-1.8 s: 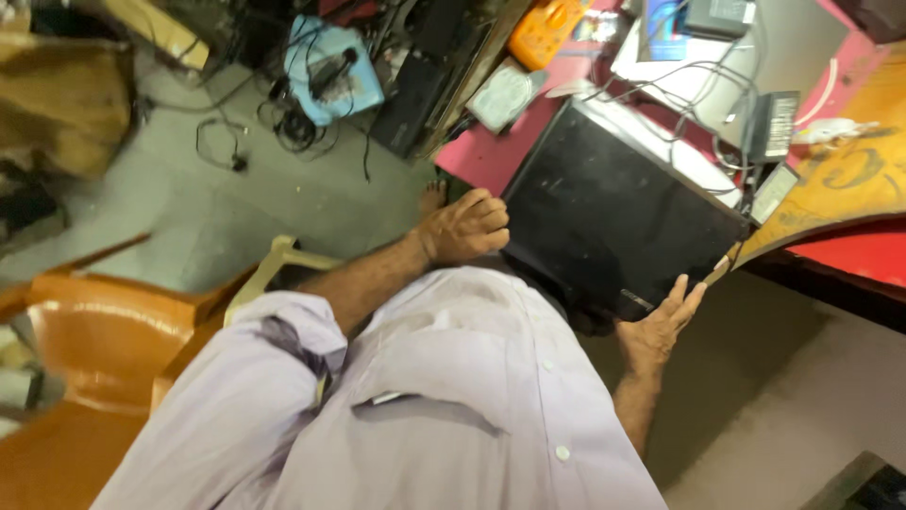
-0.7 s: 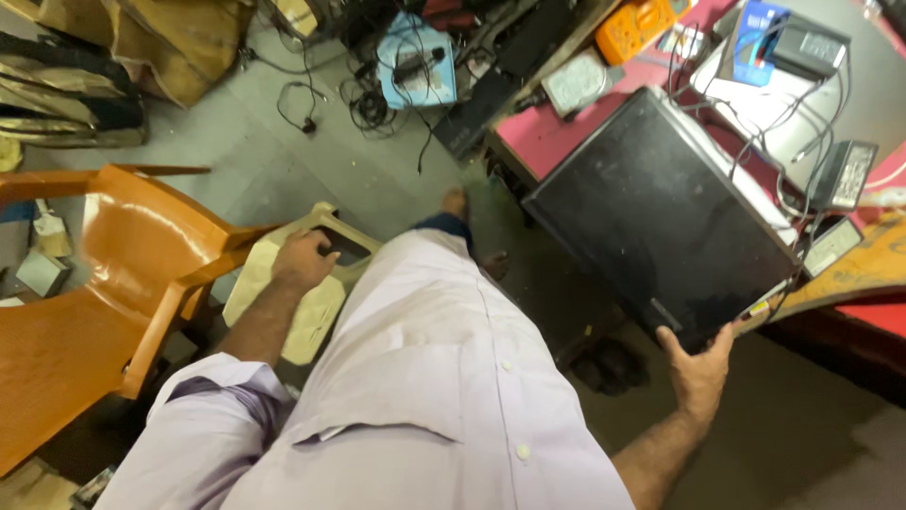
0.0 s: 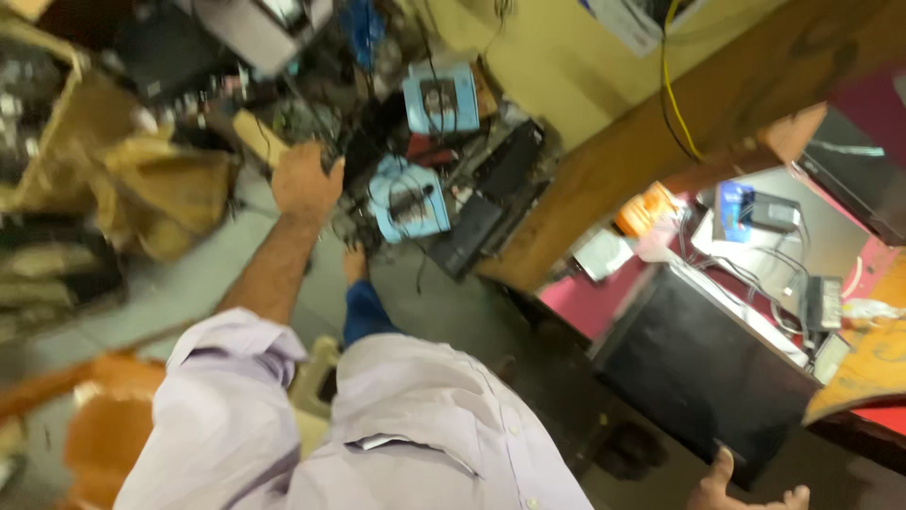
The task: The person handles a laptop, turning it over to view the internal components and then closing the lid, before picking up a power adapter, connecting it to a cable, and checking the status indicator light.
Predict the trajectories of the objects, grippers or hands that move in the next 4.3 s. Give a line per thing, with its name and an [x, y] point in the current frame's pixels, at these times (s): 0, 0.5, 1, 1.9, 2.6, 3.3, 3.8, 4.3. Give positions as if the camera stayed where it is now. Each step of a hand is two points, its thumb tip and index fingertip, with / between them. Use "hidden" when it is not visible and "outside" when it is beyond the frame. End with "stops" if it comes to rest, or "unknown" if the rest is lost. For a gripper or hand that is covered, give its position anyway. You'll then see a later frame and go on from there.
slim black power adapter: hidden outside outside [505, 282] [495, 314] [496, 319] [492, 318] [452, 328]
thick black power cord: hidden outside outside [573, 134] [613, 220] [663, 269] [661, 267] [728, 284]
left hand: [347, 164]/[326, 155] [420, 20]/outside [435, 25]/[408, 16] [458, 291]/[487, 276] [481, 329]/[478, 301] [479, 333]/[468, 313] [480, 327]/[472, 310] [466, 331]/[454, 316]

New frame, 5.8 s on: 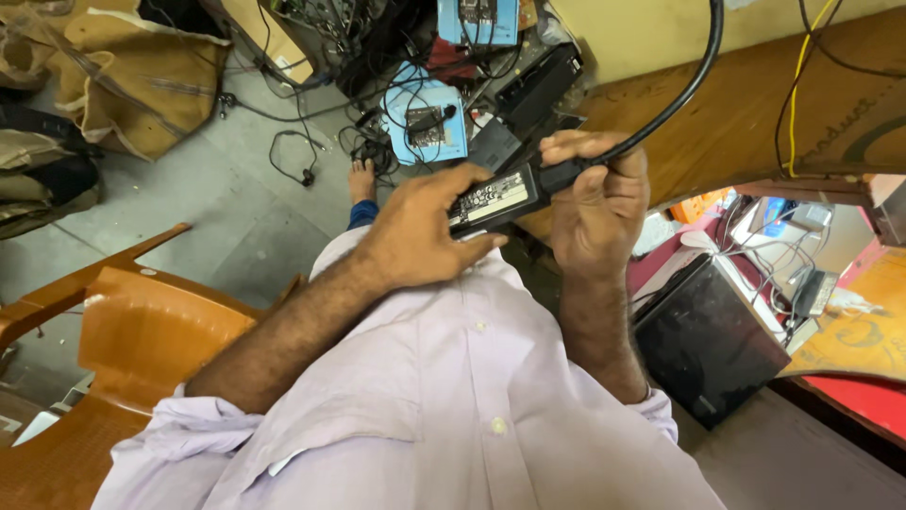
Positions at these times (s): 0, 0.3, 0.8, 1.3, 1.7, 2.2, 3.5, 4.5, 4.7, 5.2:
slim black power adapter: [495, 200] [501, 206] [518, 195] [505, 191] [485, 148] [554, 138] [609, 136] [657, 65] [651, 70] [556, 59]
thick black power cord: [679, 99] [675, 90] [668, 76] [656, 80] [680, 160] [817, 171] stops
left hand: [496, 240]/[489, 184] [475, 255]/[502, 162] [451, 225]/[510, 167] [481, 246]/[503, 172] [480, 205]/[485, 160] [528, 187]/[535, 161] [586, 153]/[587, 144] [622, 88]/[589, 90] [620, 90]/[587, 95] [537, 79]/[508, 84]
right hand: [590, 173]/[587, 144] [621, 147]/[608, 126] [633, 124]/[620, 105] [606, 122]/[590, 103] [585, 145]/[600, 108] [600, 330]/[598, 325] [517, 320]/[514, 318] [495, 313]/[494, 309] [490, 322]/[494, 317] [515, 344]/[510, 324]

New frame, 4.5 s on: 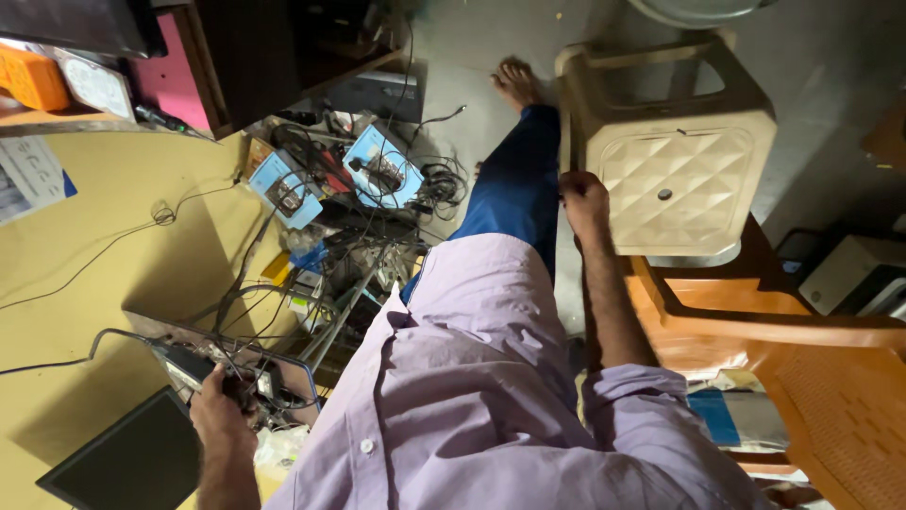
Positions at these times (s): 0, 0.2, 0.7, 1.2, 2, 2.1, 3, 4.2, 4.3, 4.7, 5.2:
slim black power adapter: [191, 368] [195, 362] [243, 370] [332, 377] outside outside outside outside outside outside outside
left hand: [216, 367]/[234, 373] [220, 360]/[237, 370] [261, 376]/[277, 381] [327, 380]/[331, 380] [281, 489]/[303, 493] [294, 462]/[310, 460] [329, 374]/[352, 357] [331, 347]/[348, 340] [333, 345]/[349, 337] [332, 358]/[357, 342] [487, 413]/[501, 416]
right hand: [563, 179]/[561, 176] [576, 184]/[572, 176] [594, 152]/[573, 156] [579, 182]/[592, 187] [275, 345]/[296, 320] [274, 416]/[301, 374] [361, 432]/[365, 422] [351, 409]/[356, 395] [346, 412]/[353, 401] [340, 404]/[346, 396] [316, 407]/[314, 392]

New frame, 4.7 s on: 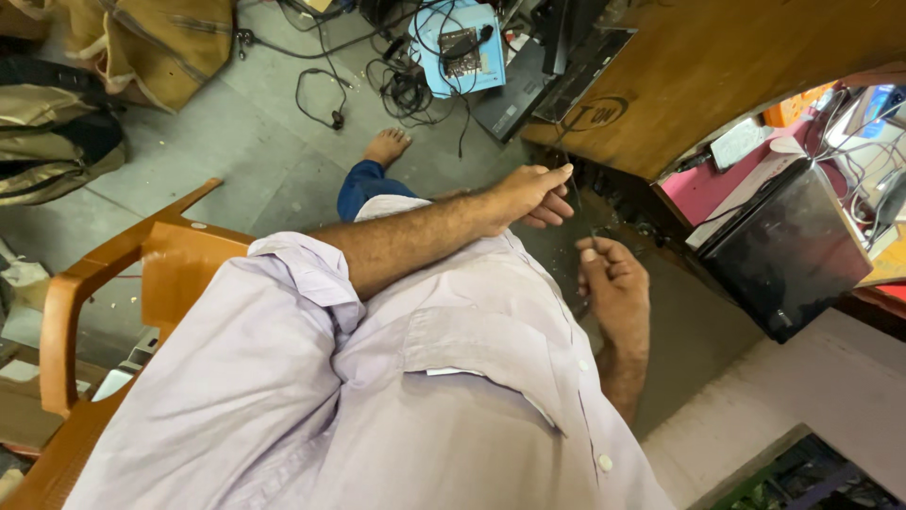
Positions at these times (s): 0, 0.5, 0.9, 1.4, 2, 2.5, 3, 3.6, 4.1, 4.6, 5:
slim black power adapter: [556, 40] [526, 19] [520, 16] outside outside outside stops
left hand: [563, 167]/[560, 193] [314, 180]/[293, 183] [269, 203]/[255, 209] [273, 207]/[262, 214] [290, 223]/[278, 229] [317, 186]/[302, 199] [331, 131]/[321, 157] [194, 83]/[289, 97] [347, 172]/[331, 166] [322, 129]/[308, 133] [339, 170]/[330, 170]
right hand: [585, 253]/[578, 246] [602, 242]/[595, 214] [604, 183]/[601, 186] [595, 150]/[590, 131] [573, 144]/[576, 122] [506, 214]/[506, 202] [519, 205]/[524, 201] [657, 179]/[605, 177] [504, 204]/[512, 209] [517, 198]/[523, 201] [519, 195]/[520, 202]

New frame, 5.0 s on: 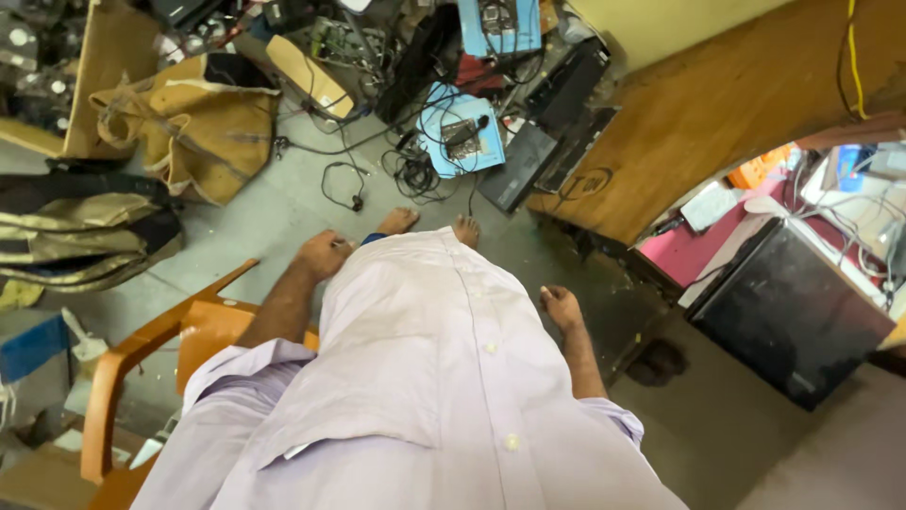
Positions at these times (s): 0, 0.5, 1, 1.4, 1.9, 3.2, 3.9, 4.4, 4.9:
slim black power adapter: outside outside outside outside outside outside [568, 162] [481, 133] [497, 142]
thick black power cord: outside outside outside hidden hidden outside [713, 22] outside outside
left hand: [359, 243]/[350, 242] [315, 312]/[303, 314] [332, 390]/[325, 393] [355, 398]/[352, 392] [313, 354]/[308, 357] [337, 242]/[326, 246] [477, 158]/[477, 134] [519, 149]/[519, 114] [529, 152]/[522, 142]
right hand: [533, 274]/[534, 280] [495, 276]/[504, 283] [474, 278]/[487, 269] [468, 271]/[478, 259] [487, 258]/[497, 250] outside [635, 94]/[633, 90] [626, 46]/[622, 27] [824, 5]/outside

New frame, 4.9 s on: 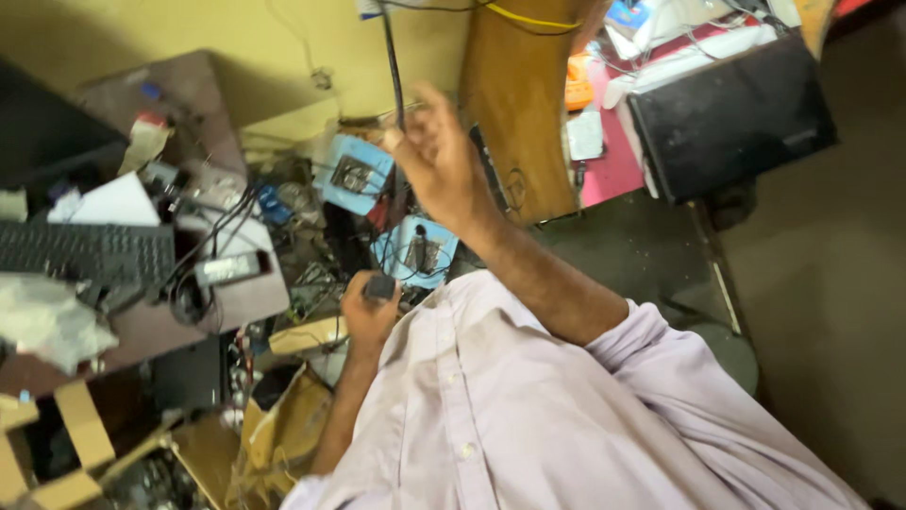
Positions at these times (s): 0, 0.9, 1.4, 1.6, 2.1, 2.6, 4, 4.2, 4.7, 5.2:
slim black power adapter: [379, 288] [361, 331] [374, 321] [365, 327] [227, 366] [230, 298] [233, 233] stops
thick black power cord: [395, 78] [388, 134] [461, 156] [457, 157] [542, 113] [450, 86] [453, 64] [442, 57] [336, 61] [233, 106]
wide black power adapter with label: [231, 268] [231, 268] [231, 268] [231, 268] [231, 268] [231, 268] [195, 199] [177, 199] outside [63, 369]
left hand: [395, 285]/[384, 284] [370, 335]/[350, 315] [381, 332]/[365, 322] [369, 331]/[360, 324] [242, 354]/[212, 342] [239, 286]/[226, 282] [256, 186]/[257, 178] [243, 192]/[242, 176] [219, 255]/[155, 242] [214, 336]/[174, 293]
right hand: [384, 133]/[375, 105] [391, 343]/[399, 324] [393, 341]/[412, 319] [395, 342]/[411, 321] [458, 280]/[472, 265] [455, 209]/[438, 184] [469, 206]/[461, 175] [463, 205]/[470, 172] [348, 217]/[337, 194] [216, 285]/[172, 283]

